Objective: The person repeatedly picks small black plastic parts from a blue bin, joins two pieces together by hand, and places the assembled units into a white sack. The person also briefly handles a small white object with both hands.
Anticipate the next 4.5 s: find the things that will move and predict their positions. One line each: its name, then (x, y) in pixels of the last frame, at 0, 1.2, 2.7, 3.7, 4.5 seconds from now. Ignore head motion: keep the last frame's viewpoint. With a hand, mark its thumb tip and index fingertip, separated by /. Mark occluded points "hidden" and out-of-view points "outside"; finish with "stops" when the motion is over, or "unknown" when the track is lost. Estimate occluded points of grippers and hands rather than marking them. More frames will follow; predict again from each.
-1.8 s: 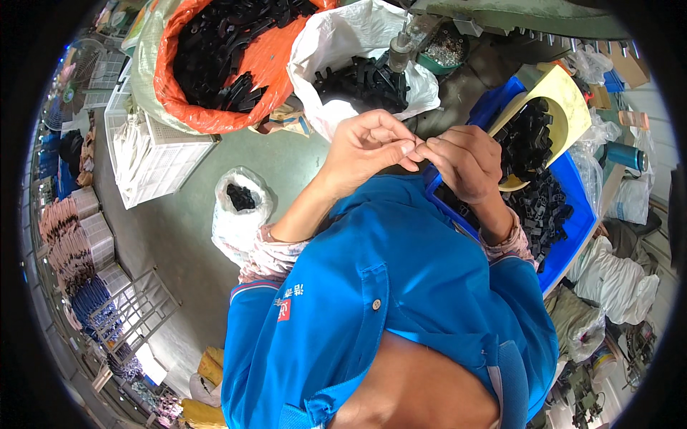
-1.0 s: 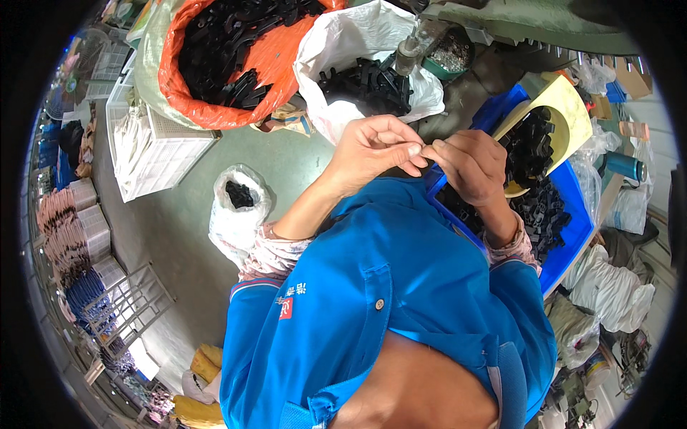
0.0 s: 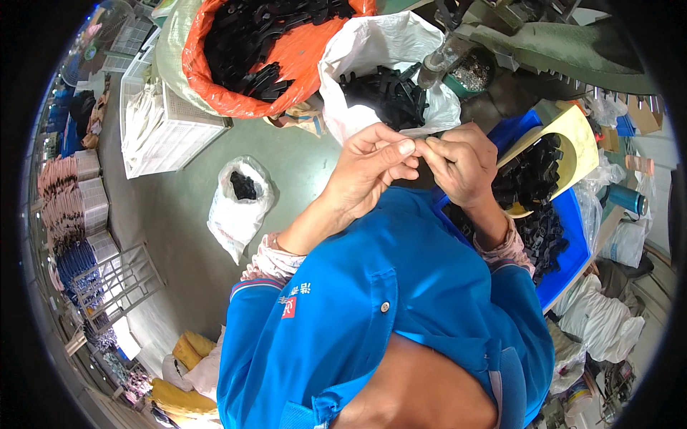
left hand: (400, 142)/(404, 145) (408, 159)/(410, 143) (410, 155)/(414, 147) (398, 159)/(402, 154) (358, 119)/(362, 119)

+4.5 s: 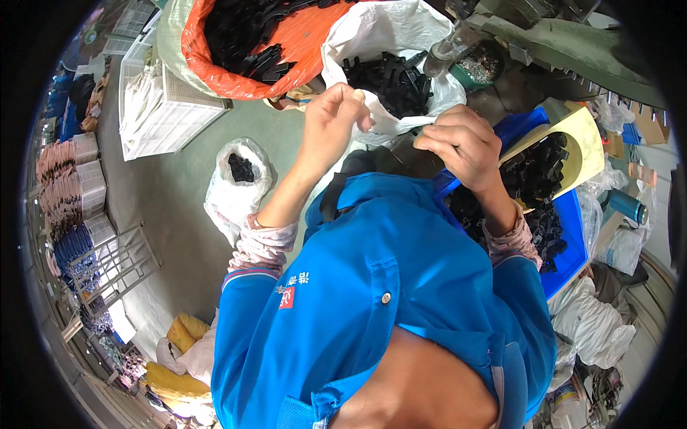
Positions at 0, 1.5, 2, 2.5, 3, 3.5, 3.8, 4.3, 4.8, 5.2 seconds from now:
left hand: (360, 104)/(365, 104) (413, 138)/(413, 133) (414, 134)/(417, 134) (414, 139)/(417, 138) (402, 141)/(404, 136) (402, 141)/(404, 136) (369, 91)/(370, 104) (421, 141)/(423, 127) (424, 144)/(424, 133) (422, 144)/(422, 133)
right hand: (415, 143)/(430, 132) (422, 132)/(435, 129) (419, 141)/(433, 133) (420, 143)/(430, 135) (418, 143)/(427, 131) (418, 147)/(425, 134) (427, 133)/(439, 122) (426, 126)/(442, 120) stops

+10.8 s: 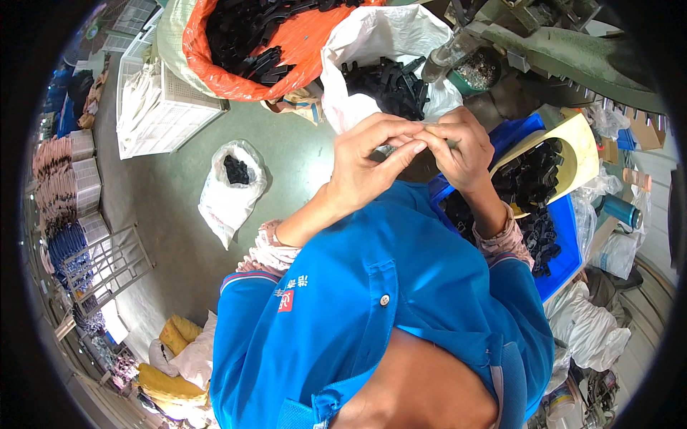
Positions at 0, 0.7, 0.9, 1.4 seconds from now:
left hand: (419, 148)/(419, 128) (418, 148)/(419, 130) (416, 150)/(417, 128) (407, 136)/(412, 132)

